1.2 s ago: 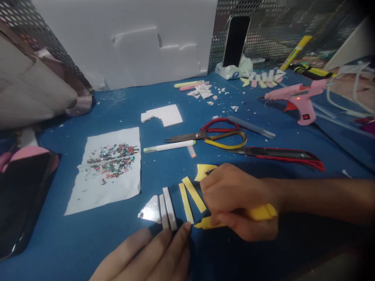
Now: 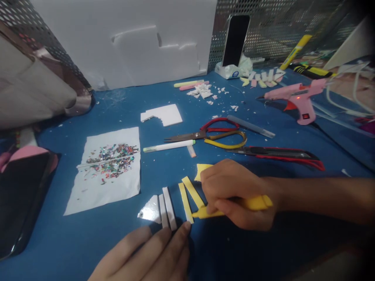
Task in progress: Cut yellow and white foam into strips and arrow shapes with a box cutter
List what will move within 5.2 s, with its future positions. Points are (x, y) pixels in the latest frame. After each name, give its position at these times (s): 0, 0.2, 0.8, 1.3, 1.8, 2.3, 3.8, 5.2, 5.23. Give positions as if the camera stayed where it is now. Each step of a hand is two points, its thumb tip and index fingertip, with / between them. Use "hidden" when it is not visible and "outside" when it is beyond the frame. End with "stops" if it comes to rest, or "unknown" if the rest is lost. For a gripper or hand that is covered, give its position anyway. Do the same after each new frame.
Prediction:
yellow highlighter marker: (233, 208) (232, 207) (232, 209) (221, 190) (230, 202) (225, 205) (226, 207) (231, 213) (232, 213)
left hand: (180, 262)/(187, 243) (180, 263)/(187, 244) (180, 262)/(188, 243) (180, 260)/(187, 243) (181, 262)/(190, 243) (178, 260)/(190, 245) (179, 258)/(189, 244) (179, 255)/(190, 243) (178, 254)/(190, 243)
right hand: (219, 210)/(225, 217) (219, 212)/(226, 220) (218, 209)/(223, 216) (208, 187)/(215, 194) (217, 202)/(222, 210) (211, 202)/(215, 211) (213, 207)/(221, 215) (219, 215)/(231, 218) (220, 216)/(231, 219)

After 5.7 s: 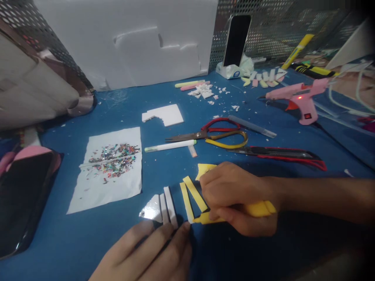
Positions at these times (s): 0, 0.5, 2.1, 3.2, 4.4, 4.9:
yellow highlighter marker: (234, 214) (238, 213) (229, 209) (229, 197) (231, 201) (238, 210)
right hand: (222, 216)/(237, 217) (225, 216)/(234, 220) (215, 212)/(223, 216) (214, 193)/(221, 204) (218, 201)/(224, 210) (225, 209)/(234, 218)

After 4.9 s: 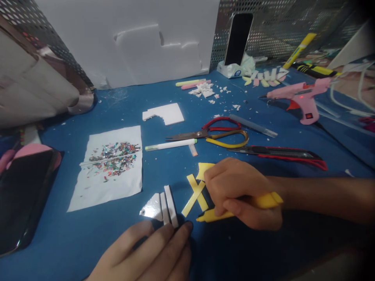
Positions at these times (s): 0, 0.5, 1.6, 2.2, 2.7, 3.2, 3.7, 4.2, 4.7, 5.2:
yellow highlighter marker: (239, 209) (247, 181) (226, 184) (231, 203) (233, 209) (233, 209) (233, 210) (230, 208) (234, 210) (235, 212)
right hand: (226, 208)/(234, 217) (235, 157)/(236, 186) (209, 176)/(217, 189) (214, 208)/(228, 208) (218, 217)/(230, 216) (217, 216)/(232, 214) (217, 217)/(231, 216) (215, 213)/(226, 213) (219, 222)/(225, 220) (220, 223)/(225, 220)

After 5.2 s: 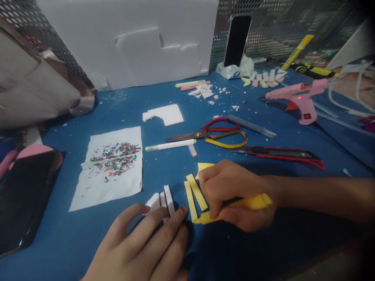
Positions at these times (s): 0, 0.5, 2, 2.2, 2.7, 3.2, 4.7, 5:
yellow highlighter marker: (233, 211) (236, 215) (235, 204) (234, 206) (235, 206) (234, 203) (234, 201) (239, 200)
yellow foam strip: (191, 202) (194, 211) (186, 199) (187, 200) (185, 199) (185, 199) (188, 197) (189, 195)
left hand: (186, 263)/(189, 230) (187, 260)/(189, 230) (186, 259)/(188, 229) (187, 263)/(189, 230) (187, 259)/(189, 228) (186, 260)/(190, 230) (183, 251)/(187, 226) (184, 247)/(189, 223)
right hand: (218, 221)/(224, 218) (221, 227)/(228, 224) (218, 207)/(227, 212) (218, 208)/(227, 212) (221, 208)/(228, 212) (216, 200)/(225, 210) (216, 198)/(224, 207) (222, 193)/(233, 204)

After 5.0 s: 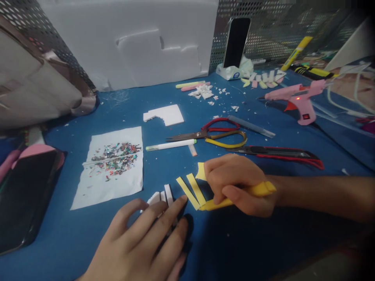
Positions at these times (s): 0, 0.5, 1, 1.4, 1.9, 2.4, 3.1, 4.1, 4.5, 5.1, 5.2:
yellow highlighter marker: (237, 197) (236, 192) (233, 196) (230, 196) (230, 194) (227, 192) (232, 196) (230, 197) (229, 192) (223, 189) (223, 188)
right hand: (220, 191)/(232, 202) (218, 185)/(229, 197) (214, 190)/(226, 200) (212, 191)/(221, 200) (212, 190)/(219, 201) (211, 187)/(219, 197) (215, 190)/(226, 201) (216, 191)/(224, 202) (212, 184)/(216, 197) (208, 183)/(211, 195) (207, 183)/(211, 193)

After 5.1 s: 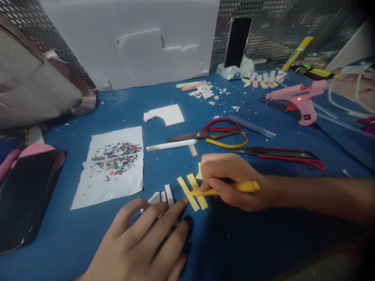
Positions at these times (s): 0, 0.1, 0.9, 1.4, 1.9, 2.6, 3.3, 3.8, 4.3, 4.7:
yellow highlighter marker: (224, 190) (224, 189) (218, 184) (214, 182) (214, 181) (222, 187) (233, 194) (240, 200) (242, 204) (240, 204)
right hand: (209, 183)/(212, 195) (209, 183)/(212, 194) (204, 181)/(209, 188) (201, 182)/(205, 185) (201, 183)/(205, 185) (209, 183)/(215, 192) (216, 188)/(224, 199) (223, 198)/(229, 209) (224, 205)/(231, 211) (226, 206)/(230, 212)

